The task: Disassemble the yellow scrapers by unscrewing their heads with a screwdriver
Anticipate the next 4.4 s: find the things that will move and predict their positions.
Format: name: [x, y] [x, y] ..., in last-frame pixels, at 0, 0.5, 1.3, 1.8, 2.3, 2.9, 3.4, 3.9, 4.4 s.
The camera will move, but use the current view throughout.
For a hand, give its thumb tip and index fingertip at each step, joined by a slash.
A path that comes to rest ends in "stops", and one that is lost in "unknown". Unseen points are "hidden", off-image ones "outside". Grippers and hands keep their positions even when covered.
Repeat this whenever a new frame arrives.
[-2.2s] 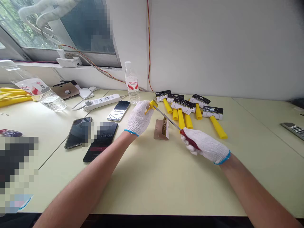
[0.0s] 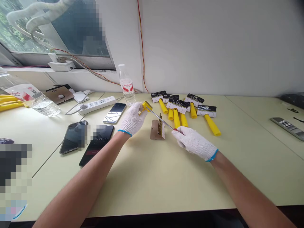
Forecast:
yellow scraper with bare blade: [145, 107] [128, 100] [146, 105] [143, 112] stops
red-handled screwdriver: [173, 129] [144, 127] [174, 123] [172, 129] stops
folded cardboard packaging sleeve: [158, 129] [158, 129] [171, 118] stops
left hand: [146, 111]/[144, 112] [130, 105]/[128, 105] [147, 110]/[144, 110] [143, 116]/[141, 116] [143, 118]/[140, 119] stops
right hand: [173, 130]/[180, 139] [144, 129]/[146, 137] [173, 120]/[175, 132] [172, 129]/[178, 139] [173, 132]/[179, 139] [172, 132]/[178, 138] [173, 130]/[177, 138] [171, 133]/[177, 137] [173, 131]/[178, 136]

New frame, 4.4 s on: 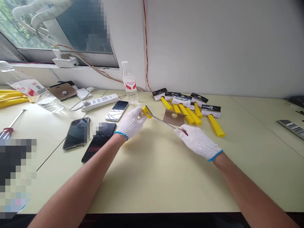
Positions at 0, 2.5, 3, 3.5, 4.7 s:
red-handled screwdriver: [175, 129] [173, 142] [190, 126] [190, 126] [179, 140]
left hand: [145, 117]/[142, 118] [145, 115]/[143, 116] [152, 119]/[148, 121] [155, 122]/[149, 123] [143, 116]/[142, 118]
right hand: [176, 131]/[181, 136] [168, 141]/[169, 138] [155, 116]/[152, 115] [156, 117]/[155, 118] [186, 145]/[193, 144]

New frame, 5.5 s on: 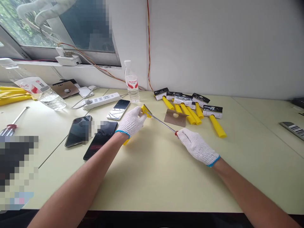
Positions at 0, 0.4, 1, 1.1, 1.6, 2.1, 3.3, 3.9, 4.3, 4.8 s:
yellow scraper with bare blade: [145, 112] [146, 112] [149, 113] stops
red-handled screwdriver: [175, 132] [175, 132] [178, 133] [180, 132] [182, 133] stops
left hand: [146, 115]/[143, 117] [146, 117]/[144, 118] [148, 117]/[147, 119] [148, 117]/[147, 118] [150, 118]/[149, 119] stops
right hand: [178, 132]/[178, 139] [177, 132]/[178, 139] [179, 136]/[183, 145] [181, 135]/[183, 142] [184, 133]/[185, 142] [184, 133]/[186, 141] [183, 135]/[186, 140] [184, 136]/[188, 141] [184, 136]/[188, 141] [183, 138]/[189, 143]

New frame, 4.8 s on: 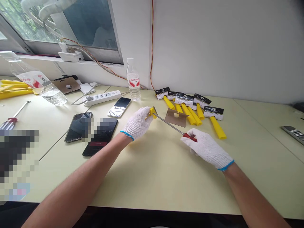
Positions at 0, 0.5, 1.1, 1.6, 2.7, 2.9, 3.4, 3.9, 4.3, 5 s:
yellow scraper with bare blade: [152, 113] [152, 113] [152, 114] [153, 114] [152, 114] [148, 112] [151, 115] [146, 123] [145, 128] [144, 128]
red-handled screwdriver: [182, 134] [182, 133] [181, 135] [183, 134] [183, 133] [185, 132] [194, 134] stops
left hand: [151, 116]/[150, 119] [155, 116]/[153, 112] [153, 118]/[151, 119] [155, 118]/[151, 120] [154, 118]/[151, 118] [152, 117]/[149, 117] [154, 120]/[152, 120] [157, 121]/[152, 123] [157, 123]/[154, 125] [157, 124]/[156, 124]
right hand: [183, 138]/[189, 143] [183, 137]/[187, 141] [183, 139]/[186, 143] [183, 138]/[189, 141] [183, 136]/[188, 140] [188, 134]/[190, 137] [160, 117]/[159, 118] [156, 117]/[156, 117] [158, 118]/[158, 120] [156, 120]/[157, 119]

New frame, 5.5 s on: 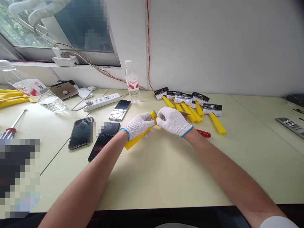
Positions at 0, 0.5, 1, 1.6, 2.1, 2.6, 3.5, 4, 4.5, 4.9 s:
yellow scraper with bare blade: [146, 128] [141, 124] [133, 120] [117, 102] [133, 111] [142, 110] [145, 110] [144, 107] [145, 108] [146, 109]
red-handled screwdriver: [197, 132] [197, 132] [197, 132] [188, 130] [187, 123] [180, 129] [182, 132] [182, 128] [182, 130] [181, 133]
left hand: [156, 124]/[155, 125] [151, 120]/[148, 120] [143, 114]/[141, 114] [123, 95]/[122, 98] [142, 106]/[139, 110] [148, 112]/[145, 117] [148, 111]/[150, 111] [149, 110]/[142, 117] [150, 111]/[146, 118] [151, 112]/[147, 119]
right hand: [159, 118]/[160, 120] [156, 117]/[157, 112] [161, 118]/[160, 120] [190, 133]/[195, 134] [185, 127]/[189, 132] [180, 132]/[186, 139] [184, 133]/[184, 143] [181, 132]/[183, 136] [181, 133]/[184, 137] [183, 132]/[184, 143]

